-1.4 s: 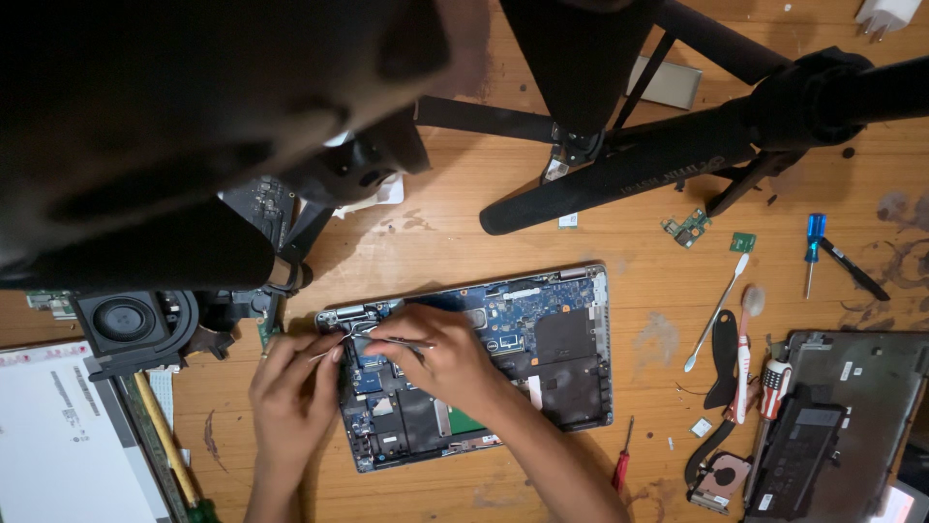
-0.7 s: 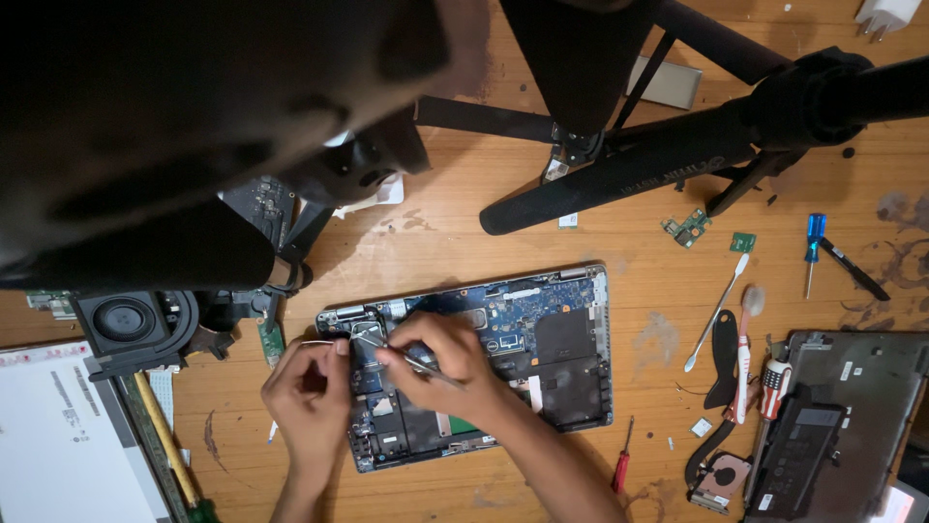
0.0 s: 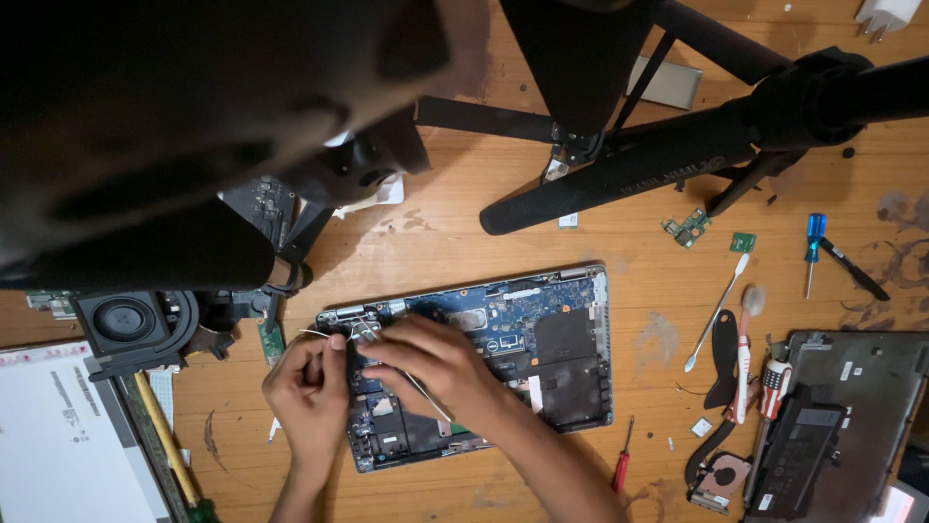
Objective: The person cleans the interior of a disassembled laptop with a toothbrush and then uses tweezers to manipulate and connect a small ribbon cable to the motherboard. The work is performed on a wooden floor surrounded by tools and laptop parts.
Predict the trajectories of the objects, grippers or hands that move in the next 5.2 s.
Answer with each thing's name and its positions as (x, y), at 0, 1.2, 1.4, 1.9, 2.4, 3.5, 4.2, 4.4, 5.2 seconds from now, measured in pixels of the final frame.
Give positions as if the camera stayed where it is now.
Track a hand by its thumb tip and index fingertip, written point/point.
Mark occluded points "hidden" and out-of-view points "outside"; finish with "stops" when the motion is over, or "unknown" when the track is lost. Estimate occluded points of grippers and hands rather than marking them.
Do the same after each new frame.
metal tweezers: (411, 379) (380, 337) (380, 337) (377, 337) (377, 342) (375, 342) (382, 336) (398, 340) (393, 339)
thin white cable: (325, 334) (329, 350) (334, 354) (333, 356) (351, 361) (353, 346) (329, 353) stops
left hand: (334, 338)/(337, 347) (337, 351)/(339, 338) (340, 353)/(341, 340) (339, 348)/(337, 342) (347, 360)/(344, 343) (347, 360)/(349, 352) (340, 348)/(336, 333) stops
right hand: (365, 373)/(364, 347) (344, 337)/(357, 304) (349, 333)/(357, 305) (351, 333)/(355, 305) (350, 336)/(356, 307) (352, 330)/(351, 310) (369, 329)/(358, 308) (365, 324)/(355, 299) (360, 344)/(366, 328)

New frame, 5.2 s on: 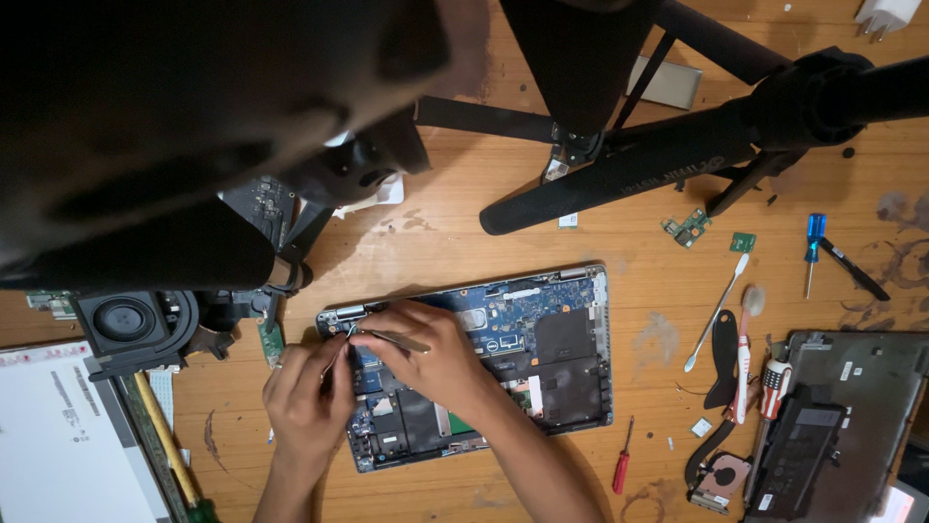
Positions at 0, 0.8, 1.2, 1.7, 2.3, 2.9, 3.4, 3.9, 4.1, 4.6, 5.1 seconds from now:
metal tweezers: (392, 338) (391, 320) (405, 347) (408, 339) (401, 324) (393, 326) stops

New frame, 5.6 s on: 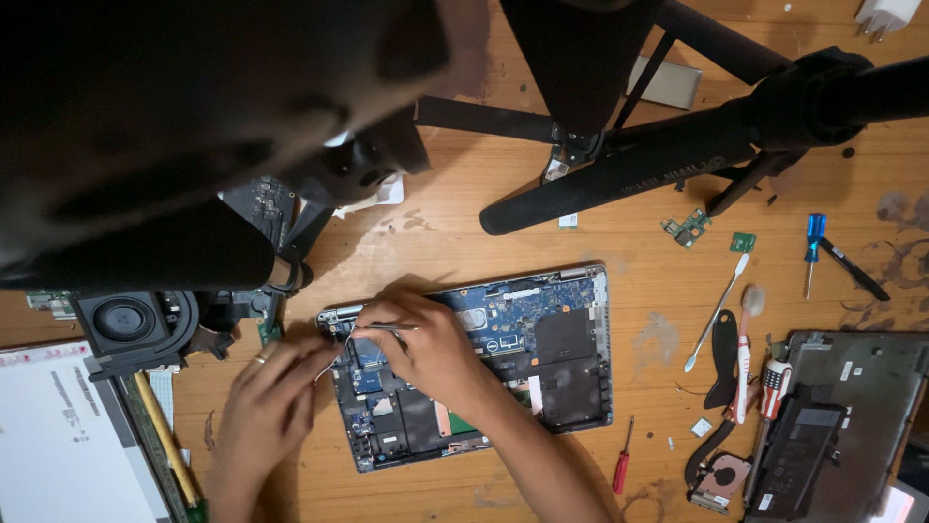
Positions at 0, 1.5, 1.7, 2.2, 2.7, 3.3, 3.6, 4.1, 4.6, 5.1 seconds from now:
left hand: (317, 376)/(339, 351) (327, 361)/(345, 345) (329, 366)/(345, 343) (333, 376)/(345, 346) (354, 362)/(338, 346) (342, 340)/(336, 350) (346, 341)/(339, 353) (333, 371)/(335, 350) (332, 360)/(340, 341) (331, 353)/(341, 338)

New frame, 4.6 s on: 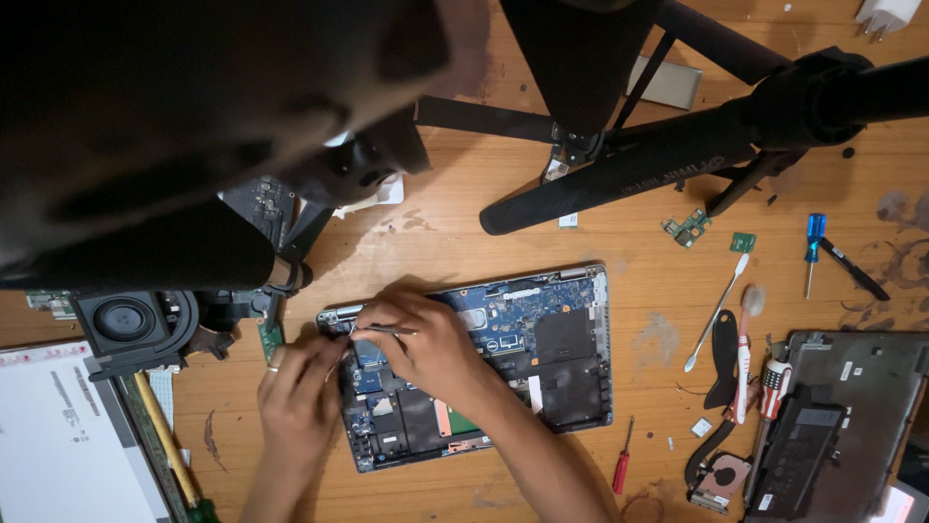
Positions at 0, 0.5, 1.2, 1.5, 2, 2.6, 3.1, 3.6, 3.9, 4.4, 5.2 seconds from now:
metal tweezers: (386, 328) (386, 329) (386, 330) (387, 331) (386, 344) (383, 350) (383, 349) (380, 350) (377, 344) (384, 343) (387, 346)
left hand: (333, 360)/(341, 341) (332, 353)/(342, 338) (344, 374)/(345, 338) (361, 370)/(345, 354) (352, 365)/(337, 345) (336, 356)/(336, 341) (335, 352)/(335, 341) (339, 356)/(341, 345) stops
right hand: (359, 336)/(367, 325) (358, 335)/(367, 324) (358, 334)/(367, 324) (360, 335)/(367, 326) (356, 348)/(359, 336) (355, 354)/(359, 345) (355, 355)/(358, 344) (361, 353)/(358, 341) (361, 348)/(357, 338) (352, 349)/(360, 340) (359, 350)/(363, 346)

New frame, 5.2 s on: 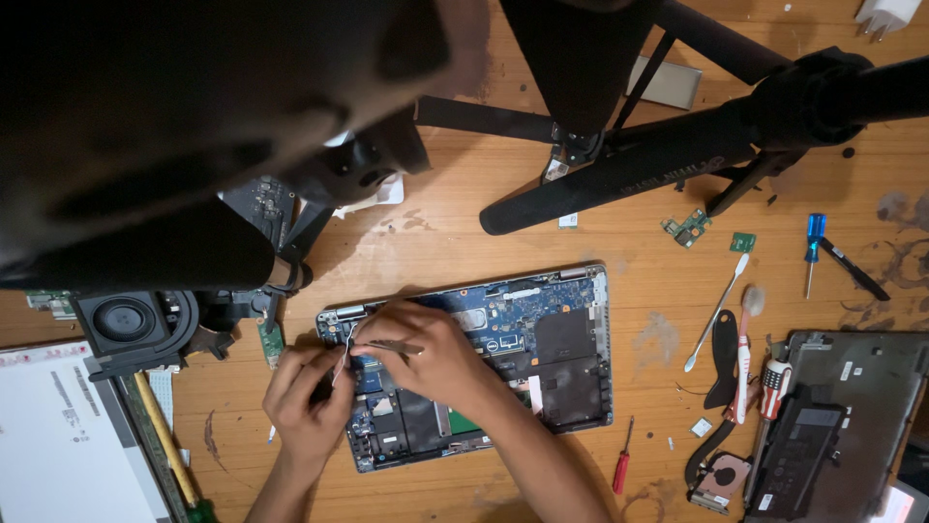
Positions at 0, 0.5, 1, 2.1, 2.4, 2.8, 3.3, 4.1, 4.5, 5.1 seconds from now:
metal tweezers: (388, 346) (385, 346) (386, 346) (383, 357) (383, 343) (388, 340) (395, 335) (391, 333) (390, 322) (402, 320)
left hand: (343, 360)/(339, 345) (342, 360)/(338, 344) (343, 359)/(338, 345) (344, 358)/(339, 342) (346, 362)/(340, 345) (344, 363)/(339, 349) (343, 380)/(336, 358) (344, 353)/(339, 343) (353, 358)/(349, 353) (355, 359)/(341, 368)
right hand: (360, 350)/(364, 346) (362, 350)/(360, 345) (362, 350)/(363, 345) (365, 353)/(363, 348) (358, 347)/(363, 343) (361, 346)/(365, 341) (367, 337)/(368, 337) (367, 332)/(367, 331) (368, 325)/(371, 320) (374, 324)/(381, 316)

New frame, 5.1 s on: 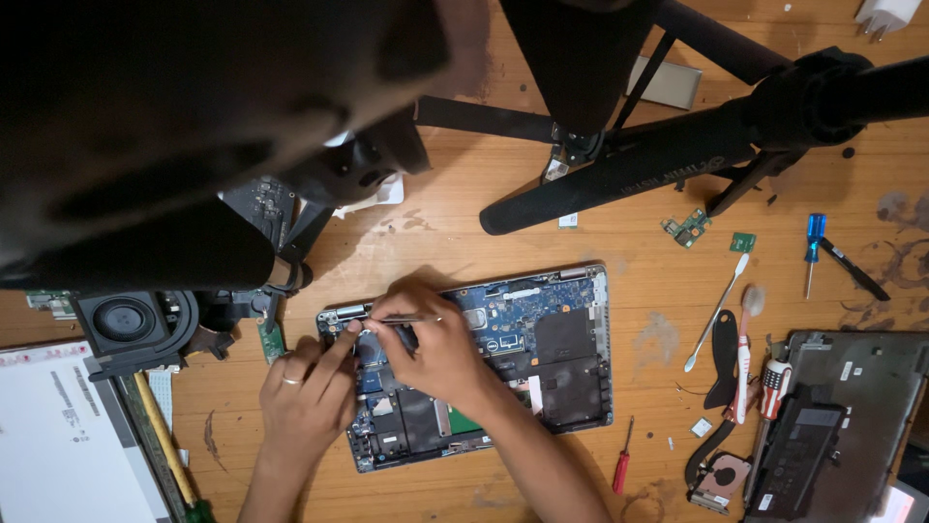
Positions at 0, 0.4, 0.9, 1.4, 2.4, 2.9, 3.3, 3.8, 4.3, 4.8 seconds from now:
metal tweezers: (402, 320) (406, 318) (400, 322) (396, 333) (398, 327) (397, 327) (396, 327) (388, 344) (388, 334) (388, 334)
thin white cable: (357, 346) (358, 346) (358, 345) (350, 346) (322, 347) (323, 348) (345, 343) (353, 363) (340, 359) (353, 343)
left hand: (354, 359)/(341, 368) (354, 360)/(341, 372) (358, 358)/(344, 371) (349, 354)/(345, 356) (323, 346)/(322, 353) (327, 344)/(325, 350) (341, 352)/(339, 353) (354, 352)/(347, 348) (347, 351)/(344, 334) (341, 365)/(355, 340)

